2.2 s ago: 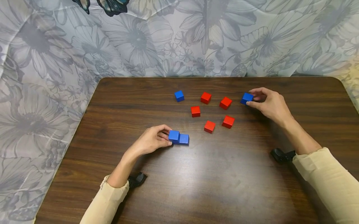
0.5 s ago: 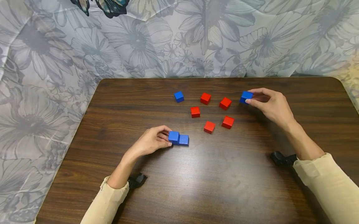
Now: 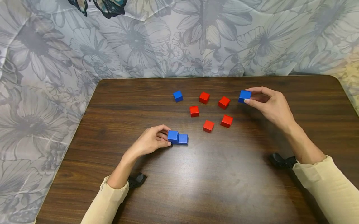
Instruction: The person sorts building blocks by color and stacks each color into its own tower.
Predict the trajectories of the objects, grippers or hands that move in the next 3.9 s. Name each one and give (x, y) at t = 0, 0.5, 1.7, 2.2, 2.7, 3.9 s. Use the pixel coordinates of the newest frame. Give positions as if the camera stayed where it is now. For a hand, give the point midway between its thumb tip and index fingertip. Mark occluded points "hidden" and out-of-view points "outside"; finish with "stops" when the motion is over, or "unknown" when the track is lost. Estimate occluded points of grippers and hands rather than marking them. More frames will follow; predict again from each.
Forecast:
blue cube block: (245, 96) (242, 97) (224, 108) (217, 110) (210, 114) (192, 128)
right hand: (252, 96) (249, 97) (230, 108) (223, 110) (216, 115) (199, 128)

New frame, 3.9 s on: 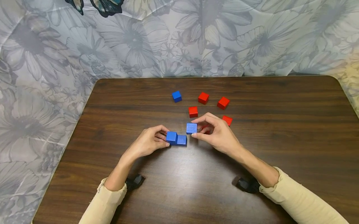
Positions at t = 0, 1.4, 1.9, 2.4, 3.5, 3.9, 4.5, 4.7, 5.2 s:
blue cube block: (191, 129) (181, 137) stops
right hand: (197, 130) (187, 139) (187, 140) (186, 140) (187, 116) (188, 106) (186, 95) (185, 93) (184, 92)

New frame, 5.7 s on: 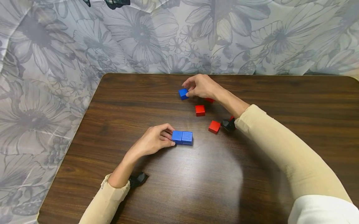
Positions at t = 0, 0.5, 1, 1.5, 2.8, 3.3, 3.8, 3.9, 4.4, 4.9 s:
blue cube block: (183, 94) (183, 94) (183, 95) (182, 92) (182, 94) (183, 97) (186, 102) (186, 103) (186, 110) (185, 119)
right hand: (190, 91) (190, 92) (190, 94) (189, 91) (188, 93) (190, 97) (193, 102) (193, 103) (193, 110) (192, 119)

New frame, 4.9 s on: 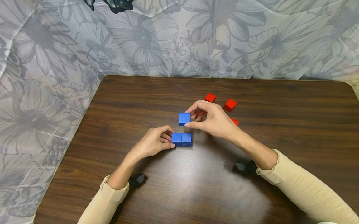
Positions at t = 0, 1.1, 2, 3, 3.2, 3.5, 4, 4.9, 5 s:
blue cube block: (185, 119) (182, 132) stops
left hand: (180, 141) (180, 141) (180, 141) (179, 137) (182, 133) (190, 130) (207, 127) (224, 124) (225, 123)
right hand: (191, 121) (189, 135) (188, 138) (196, 137) (201, 136) (206, 134) (220, 128) (227, 125) (227, 125)

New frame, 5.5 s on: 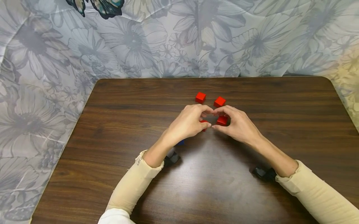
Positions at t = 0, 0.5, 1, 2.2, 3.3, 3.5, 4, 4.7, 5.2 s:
red cube block: (222, 121) (222, 121) (222, 121) (223, 120) (224, 119) (226, 119) (231, 120) (230, 128) (225, 135)
left hand: (218, 119) (224, 122) (226, 119) (227, 117) (227, 117) (229, 118) (234, 118) (233, 128) (227, 134)
right hand: (219, 121) (227, 120) (231, 119) (231, 121) (231, 120) (233, 120) (239, 122) (238, 130) (232, 136)

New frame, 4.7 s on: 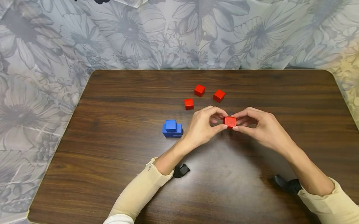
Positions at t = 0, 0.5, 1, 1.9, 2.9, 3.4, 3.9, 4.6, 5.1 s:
red cube block: (230, 123) (225, 130) (218, 135) (213, 136) (214, 139) stops
left hand: (233, 122) (227, 129) (220, 135) (215, 136) stops
right hand: (238, 125) (232, 131) (225, 137) (221, 138) (225, 129) (224, 117) (217, 115) (209, 116) (206, 118)

